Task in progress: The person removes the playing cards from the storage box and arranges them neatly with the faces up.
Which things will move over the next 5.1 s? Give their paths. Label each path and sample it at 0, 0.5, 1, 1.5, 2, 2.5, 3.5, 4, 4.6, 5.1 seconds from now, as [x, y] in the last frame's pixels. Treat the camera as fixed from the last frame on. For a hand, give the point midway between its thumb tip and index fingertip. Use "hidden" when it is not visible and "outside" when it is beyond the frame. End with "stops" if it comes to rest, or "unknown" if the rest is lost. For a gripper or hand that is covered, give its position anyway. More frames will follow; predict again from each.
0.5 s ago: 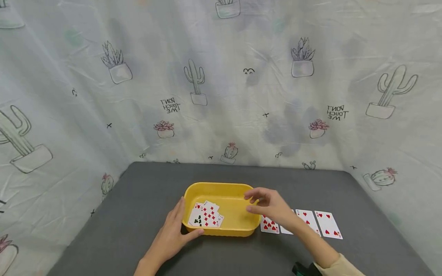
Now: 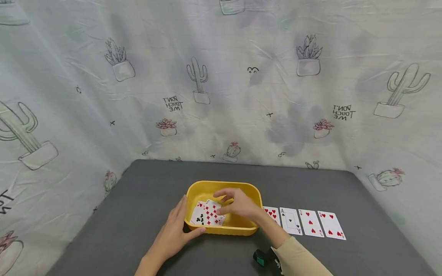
nine of diamonds playing card: [212, 215] [212, 215] [214, 214] [212, 213] [212, 212] [213, 209] [269, 206] [341, 215] [351, 224] [351, 226]
right hand: [213, 206] [214, 211] [214, 214] [213, 216] [213, 211] [213, 209] [272, 207] [345, 215] [357, 222] [357, 224]

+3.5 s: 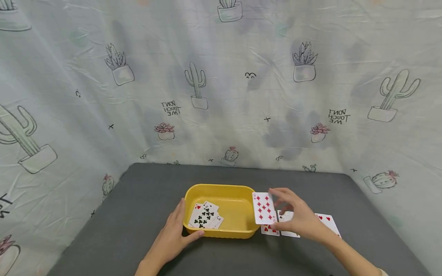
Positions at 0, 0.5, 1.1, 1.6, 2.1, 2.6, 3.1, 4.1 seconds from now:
nine of diamonds playing card: [264, 209] [336, 217] [346, 226] [346, 228] [345, 233] stops
ten of clubs playing card: [204, 218] [204, 218] [204, 218] [204, 218] [204, 218] [204, 218] [204, 218] [194, 208]
right hand: [268, 210] [341, 218] [353, 225] [354, 228] [354, 229] [301, 209] [219, 208] [200, 208]

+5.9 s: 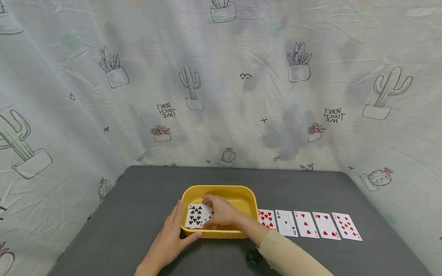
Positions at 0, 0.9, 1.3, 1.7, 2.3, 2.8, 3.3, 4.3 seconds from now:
ten of clubs playing card: [195, 215] [200, 221] [200, 219] [201, 219] [201, 219] [230, 202] [323, 205] [373, 223]
right hand: [198, 213] [200, 218] [201, 216] [201, 216] [202, 216] [233, 201] [328, 203] [380, 222]

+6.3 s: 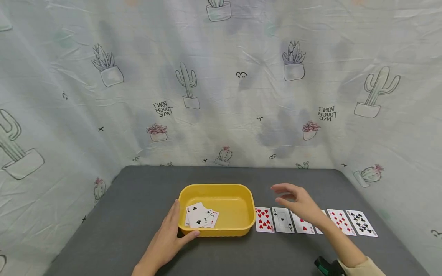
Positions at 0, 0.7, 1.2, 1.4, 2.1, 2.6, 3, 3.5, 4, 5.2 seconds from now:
two of clubs playing card: [197, 215] [197, 215] [198, 217] [196, 217] [196, 218] [196, 218] [195, 218] [195, 216] [197, 215] [224, 196]
right hand: [273, 196] [206, 201] [198, 216] [197, 216] [197, 217] [197, 218] [197, 216] [197, 211] [197, 213] [227, 197]

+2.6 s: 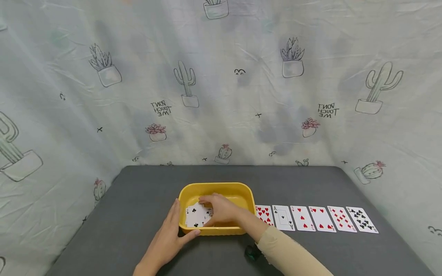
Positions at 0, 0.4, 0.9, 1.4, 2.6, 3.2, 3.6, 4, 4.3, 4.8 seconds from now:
two of clubs playing card: [195, 216] [195, 216] [195, 214] [196, 213] [223, 194] [261, 214] [267, 232] [268, 243] [268, 246] [267, 251]
right hand: [196, 216] [196, 214] [197, 209] [196, 212] [226, 195] [266, 217] [274, 234] [272, 244] [273, 247] [274, 247]

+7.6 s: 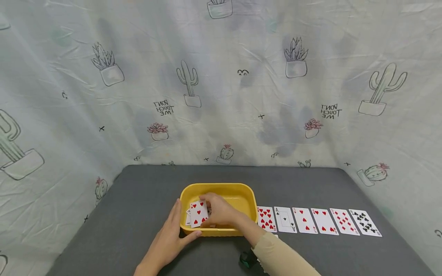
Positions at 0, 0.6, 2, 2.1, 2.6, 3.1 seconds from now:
five of hearts playing card: [199, 214] [205, 208] [297, 247] [297, 248] [296, 251] [295, 252]
right hand: [196, 214] [203, 208] [298, 246] [297, 248] [296, 253] [295, 255]

